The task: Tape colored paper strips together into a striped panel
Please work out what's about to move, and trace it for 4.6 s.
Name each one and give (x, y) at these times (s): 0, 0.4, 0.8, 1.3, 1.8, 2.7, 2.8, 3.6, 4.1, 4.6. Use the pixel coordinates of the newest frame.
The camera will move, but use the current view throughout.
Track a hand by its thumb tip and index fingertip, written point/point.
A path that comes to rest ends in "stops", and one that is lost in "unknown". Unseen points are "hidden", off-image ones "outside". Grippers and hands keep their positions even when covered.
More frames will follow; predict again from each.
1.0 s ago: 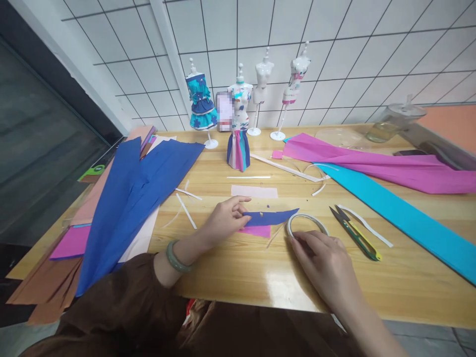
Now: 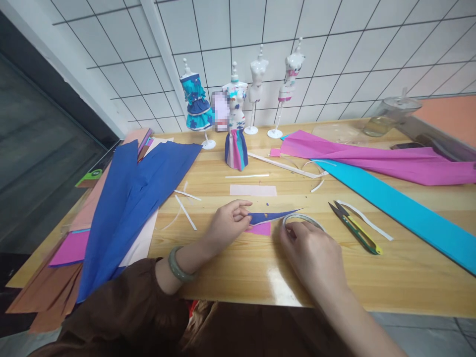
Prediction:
green and yellow thread snips: (355, 228) (355, 228) (355, 228) (355, 228) (355, 228) (355, 228) (355, 228) (354, 219) (354, 216) (365, 222)
roll of white double-sided tape: (303, 231) (304, 230) (304, 229) (313, 226) (301, 222) (316, 216) (316, 215) (310, 208) stops
small dark blue paper strip: (269, 216) (269, 216) (269, 214) (248, 207) (247, 216) stops
left hand: (253, 219)/(252, 206) (252, 216)/(250, 205) (253, 214)/(248, 202) (232, 195)/(229, 186) (266, 229)/(266, 226) (259, 242)/(261, 246) (260, 243)/(261, 247) (261, 248)/(256, 253) (259, 245)/(255, 254) (257, 225)/(252, 230)
right hand: (287, 228)/(292, 243) (288, 228)/(292, 242) (288, 227)/(292, 241) (298, 239)/(298, 238) (289, 241)/(285, 238) (300, 225)/(303, 231) (301, 224)/(303, 229) (322, 228)/(314, 223) (345, 219)/(341, 212) (377, 232)/(367, 227)

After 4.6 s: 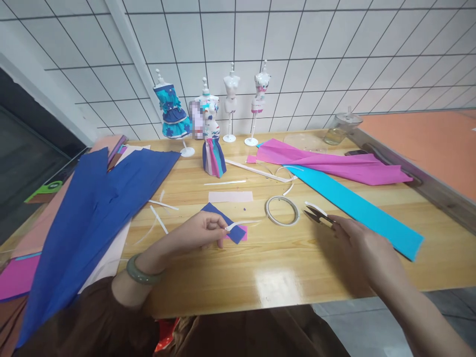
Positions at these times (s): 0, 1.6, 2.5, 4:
green and yellow thread snips: (324, 220) hidden (294, 219) (260, 214)
left hand: (231, 232)/(228, 237) (221, 210)/(220, 213) (221, 213)/(221, 214) (218, 207)/(217, 208)

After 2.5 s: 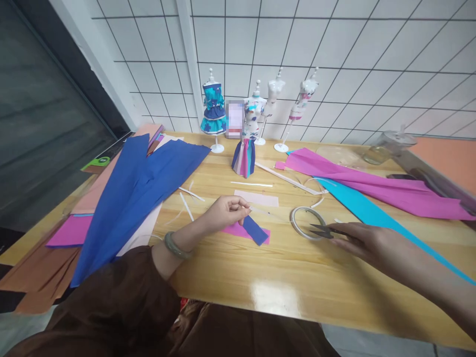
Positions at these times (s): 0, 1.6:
green and yellow thread snips: (329, 232) (298, 219)
right hand: (336, 243)/(328, 230) (297, 222)/(291, 219)

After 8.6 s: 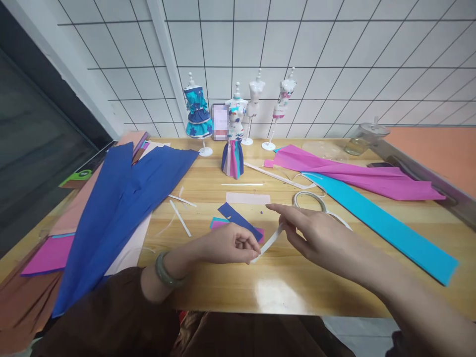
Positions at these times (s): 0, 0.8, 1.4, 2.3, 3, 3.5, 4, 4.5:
green and yellow thread snips: (342, 242) (342, 242) (342, 242) (259, 214) (252, 220) (250, 217) stops
cut strip of white tape: (269, 243) (259, 245) (256, 233) (226, 190) stops
left hand: (256, 259)/(260, 257) (254, 254)/(256, 253) (257, 240)/(252, 242) (229, 193)/(227, 196) (233, 194)/(230, 198) stops
right hand: (291, 227)/(269, 206) (278, 223)/(252, 208) (311, 204)/(305, 201) (260, 202)/(258, 219) (256, 208)/(253, 227) (254, 212)/(260, 229) stops

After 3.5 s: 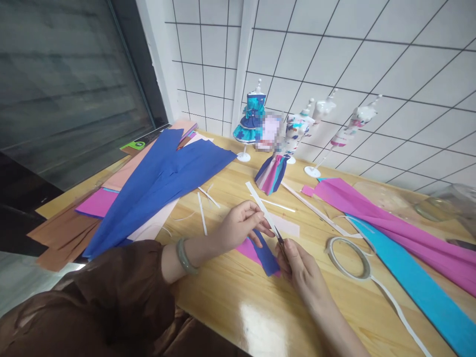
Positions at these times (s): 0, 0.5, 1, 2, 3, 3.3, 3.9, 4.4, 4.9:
green and yellow thread snips: (282, 246) (281, 245) (280, 245) (281, 244) (280, 243) (280, 243) (280, 243) (279, 243) (299, 241)
right hand: (284, 240)/(283, 260) (284, 240)/(283, 261) (284, 241)/(285, 261) (283, 239)/(285, 263) (281, 239)/(284, 262) (281, 240)/(283, 262) (282, 241)/(282, 261) (281, 242)/(280, 261) (285, 242)/(285, 243)

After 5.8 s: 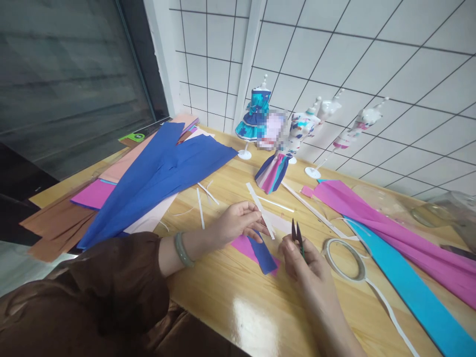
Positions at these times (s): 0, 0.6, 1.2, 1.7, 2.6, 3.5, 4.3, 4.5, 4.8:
green and yellow thread snips: (297, 241) (283, 253) (282, 251) (283, 253) (281, 251) (279, 249) stops
right hand: (287, 242)/(281, 246) (286, 242)/(269, 255) (285, 241)/(268, 252) (283, 242)/(269, 249) (284, 242)/(268, 249) (282, 242)/(269, 252) (282, 242)/(273, 262) (281, 242)/(268, 253) (280, 241)/(270, 256)

